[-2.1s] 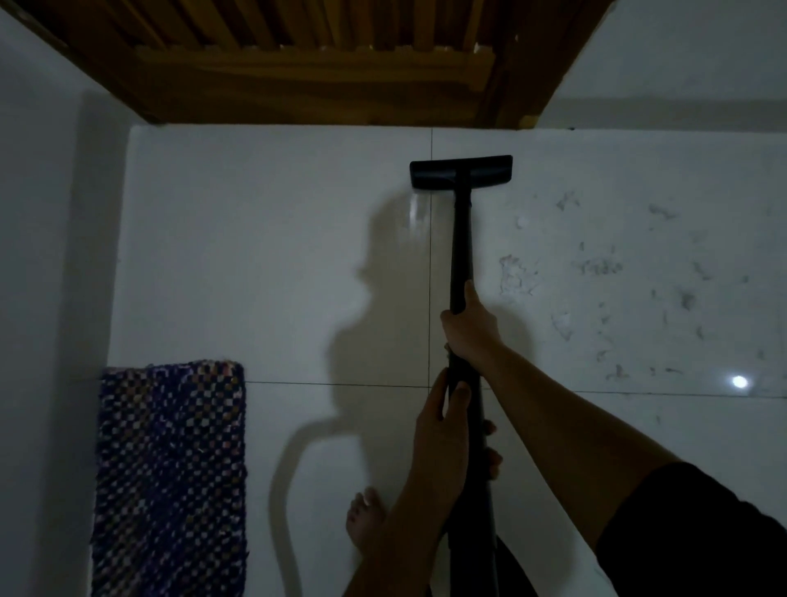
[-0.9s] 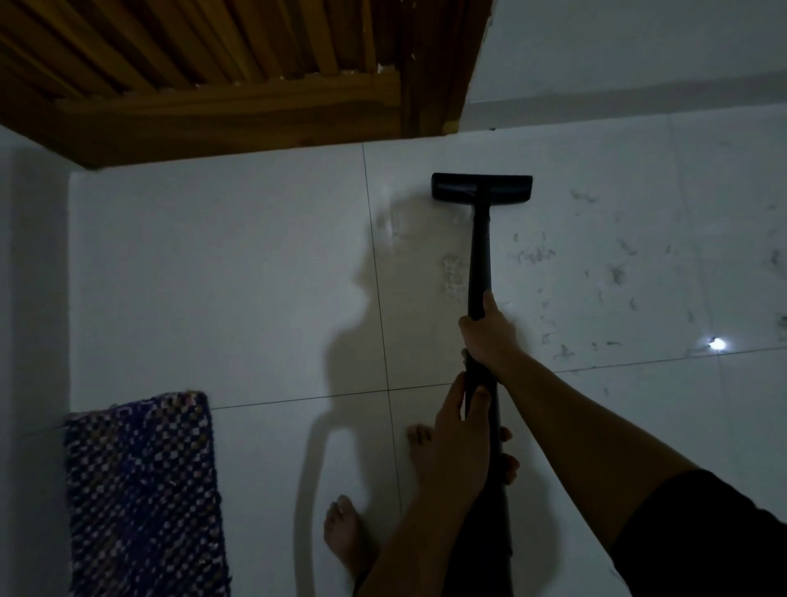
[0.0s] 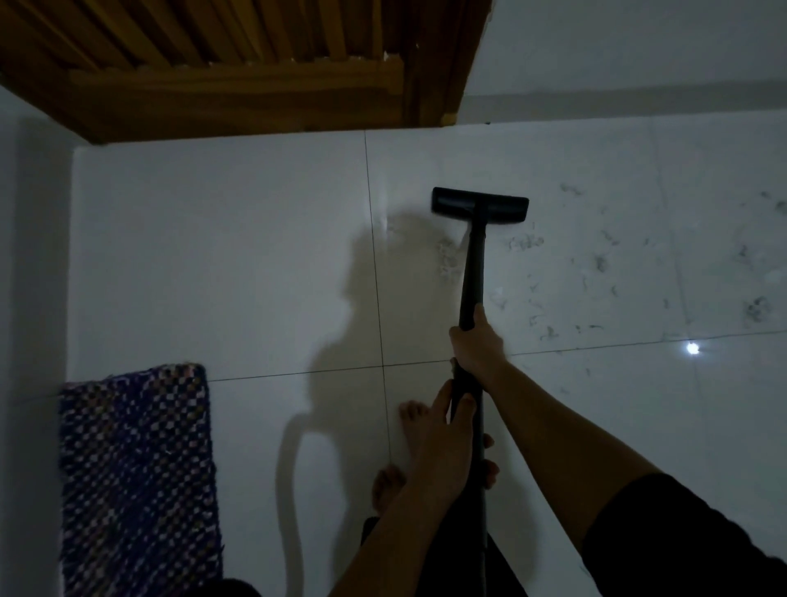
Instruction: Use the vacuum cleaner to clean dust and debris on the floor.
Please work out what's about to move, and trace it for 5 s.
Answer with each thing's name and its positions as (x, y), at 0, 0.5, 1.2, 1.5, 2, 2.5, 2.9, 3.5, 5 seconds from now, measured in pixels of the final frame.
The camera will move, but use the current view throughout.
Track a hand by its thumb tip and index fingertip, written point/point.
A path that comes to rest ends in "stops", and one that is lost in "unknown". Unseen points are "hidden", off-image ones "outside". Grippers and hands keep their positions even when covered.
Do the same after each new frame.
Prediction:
black vacuum wand with floor nozzle and hose: (469, 373) (464, 423) (489, 476) (515, 504) (545, 560) outside outside (455, 580) outside
left hand: (470, 394)/(471, 376) (467, 448)/(473, 428) (500, 511)/(494, 476) (531, 546)/(530, 514) outside/(569, 581) outside outside outside outside
right hand: (457, 329)/(482, 300) (453, 369)/(480, 339) (474, 415)/(498, 377) (495, 441)/(518, 399) (520, 493)/(542, 449) (499, 536)/(522, 487) (453, 562)/(478, 506) (435, 512)/(456, 461) (519, 550)/(544, 505)

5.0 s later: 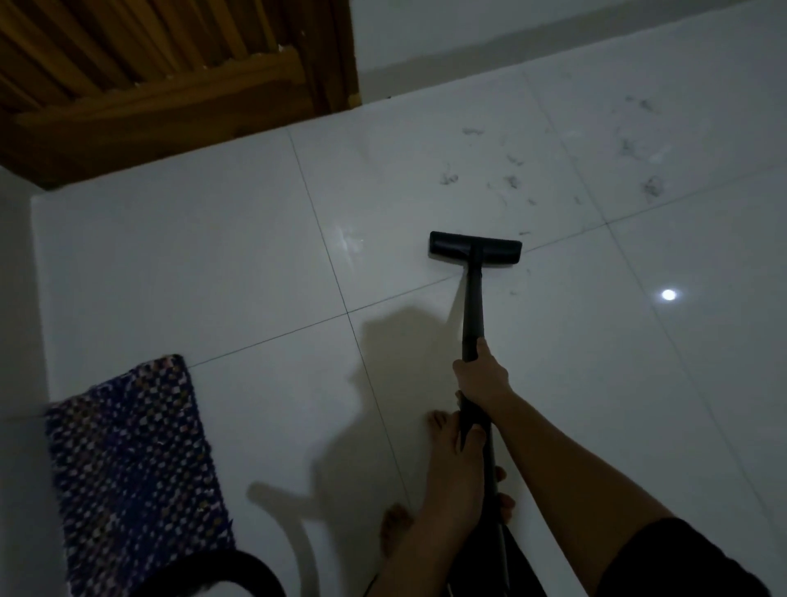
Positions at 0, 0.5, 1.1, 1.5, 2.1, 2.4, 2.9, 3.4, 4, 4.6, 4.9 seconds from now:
black vacuum wand with floor nozzle and hose: (473, 409) (487, 472) (518, 443) (533, 393) (499, 312) (489, 247) (484, 170) (486, 137) (525, 131) (562, 125) (583, 146)
left hand: (476, 424)/(475, 405) (496, 499)/(503, 478) (530, 460)/(518, 435) (548, 398)/(549, 387) (509, 311)/(505, 303) (496, 241)/(490, 240) (491, 156)/(490, 158) (496, 119)/(489, 122) (538, 106)/(531, 113) (575, 101)/(572, 106) (601, 127)/(596, 128)
right hand: (459, 365)/(477, 334) (473, 421)/(496, 387) (499, 398)/(520, 367) (512, 354)/(530, 326) (476, 286)/(489, 259) (470, 229)/(484, 208) (465, 162)/(475, 145) (463, 126)/(468, 111) (501, 117)/(508, 102) (539, 110)/(550, 94) (559, 132)/(568, 115)

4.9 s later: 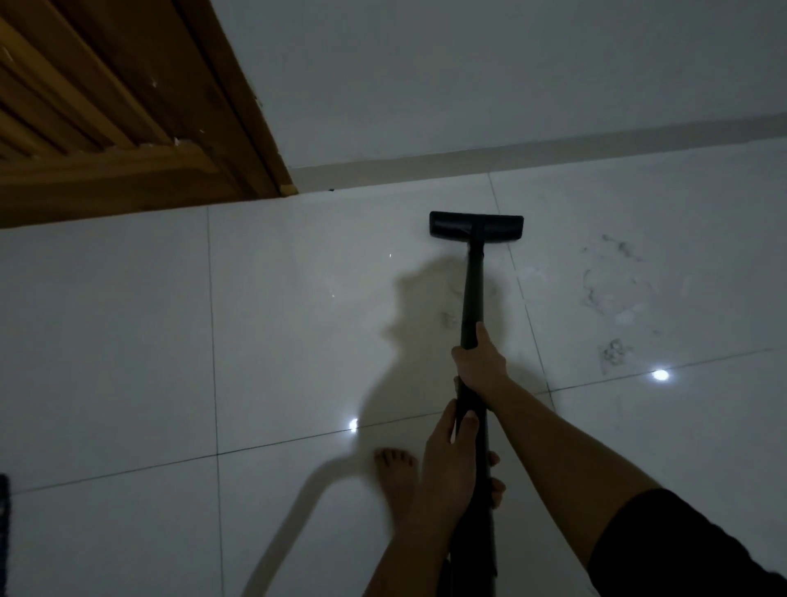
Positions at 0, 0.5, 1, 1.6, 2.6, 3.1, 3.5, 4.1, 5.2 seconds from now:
black vacuum wand with floor nozzle and hose: (470, 396) (501, 480) (519, 466) (500, 476) outside outside outside (483, 546) outside
left hand: (475, 411)/(479, 394) (511, 516)/(513, 486) (532, 490)/(531, 469) (516, 503)/(512, 477) outside outside outside (492, 586)/(491, 547) outside
right hand: (456, 351)/(480, 319) (480, 424)/(503, 384) (500, 411)/(519, 372) (479, 419)/(499, 380) (482, 531)/(504, 476) (454, 596)/(479, 532) (441, 595)/(465, 532) (456, 472)/(476, 424) outside/(556, 553)

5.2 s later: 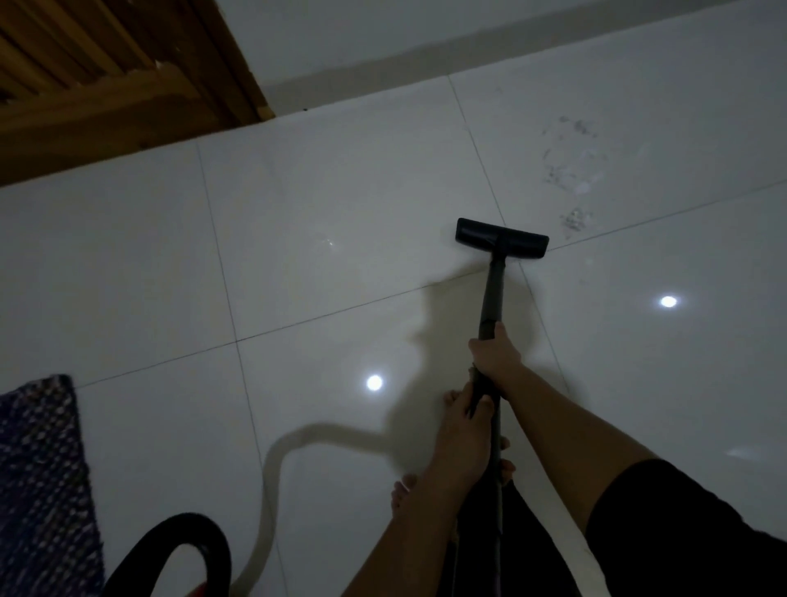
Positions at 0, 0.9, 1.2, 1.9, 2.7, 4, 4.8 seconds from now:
black vacuum wand with floor nozzle and hose: (484, 388) (441, 389) (432, 391) (455, 421) (561, 392) (532, 340) (588, 374)
left hand: (488, 394)/(492, 379) (439, 398)/(441, 375) (426, 396)/(430, 372) (452, 433)/(462, 411) (575, 395)/(577, 379) (546, 340)/(550, 338) (620, 371)/(614, 379)
right hand: (473, 344)/(497, 318) (430, 348)/(452, 321) (429, 346)/(451, 327) (457, 378)/(486, 361) (551, 348)/(579, 329) (524, 303)/(547, 283) (584, 329)/(600, 316)

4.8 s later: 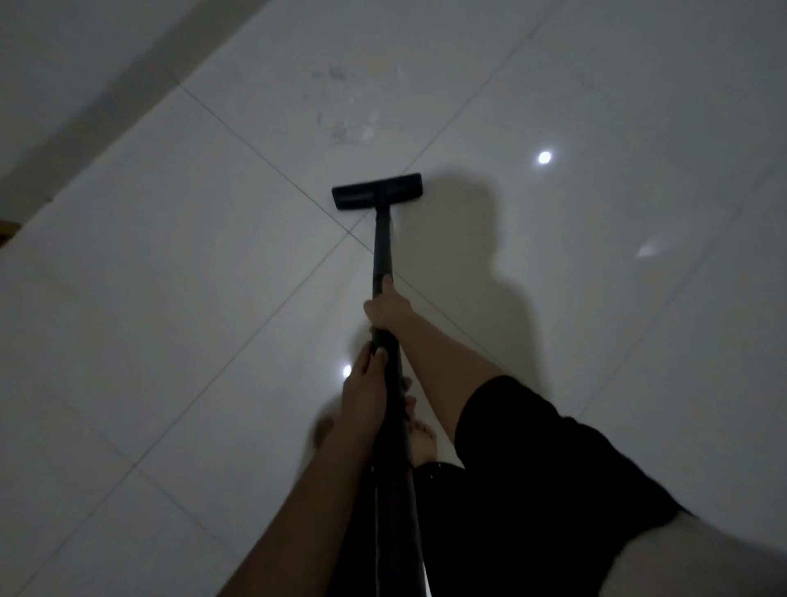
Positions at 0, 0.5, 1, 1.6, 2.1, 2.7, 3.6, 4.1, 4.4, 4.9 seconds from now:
black vacuum wand with floor nozzle and hose: (386, 351) (346, 315) (359, 258) (427, 177) (411, 148) (372, 149) (411, 299) (335, 410) (329, 377) (342, 233)
left hand: (386, 348)/(397, 350) (343, 314)/(347, 301) (355, 242)/(361, 233) (431, 155)/(435, 154) (413, 131)/(420, 127) (369, 132)/(377, 133) (404, 299)/(414, 284) (325, 428)/(323, 401) (316, 389)/(314, 363) (333, 227)/(335, 220)
right hand: (373, 306)/(391, 279) (336, 281)/(357, 249) (346, 227)/(365, 199) (406, 154)/(418, 130) (388, 130)/(394, 104) (348, 125)/(353, 98) (389, 263)/(401, 231) (311, 373)/(321, 332) (302, 342)/(311, 306) (316, 213)/(324, 183)

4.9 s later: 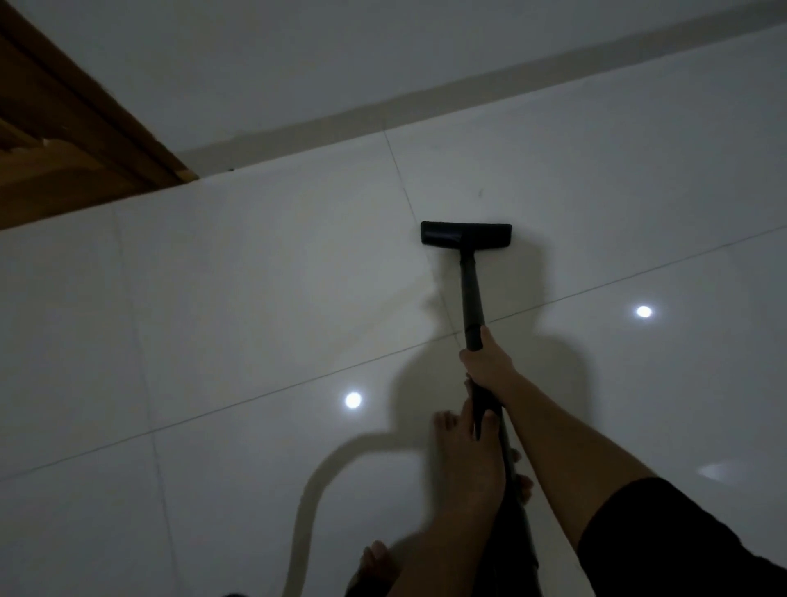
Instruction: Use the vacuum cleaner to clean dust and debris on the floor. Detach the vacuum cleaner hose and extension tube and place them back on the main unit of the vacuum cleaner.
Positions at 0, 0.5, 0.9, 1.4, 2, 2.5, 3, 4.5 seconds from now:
black vacuum wand with floor nozzle and hose: (484, 399) (493, 333) (464, 312) (452, 272) (380, 298) (367, 319) (333, 397) (182, 585)
left hand: (493, 412)/(490, 393) (504, 336)/(497, 319) (473, 314)/(471, 301) (455, 266)/(459, 262) (376, 297)/(385, 290) (381, 332)/(370, 308) (316, 420)/(314, 405) outside
right hand: (463, 353)/(482, 321) (471, 298)/(486, 267) (442, 282)/(455, 249) (432, 242)/(445, 211) (361, 271)/(373, 238) (349, 280)/(371, 251) (346, 357)/(389, 341) (248, 506)/(304, 463)

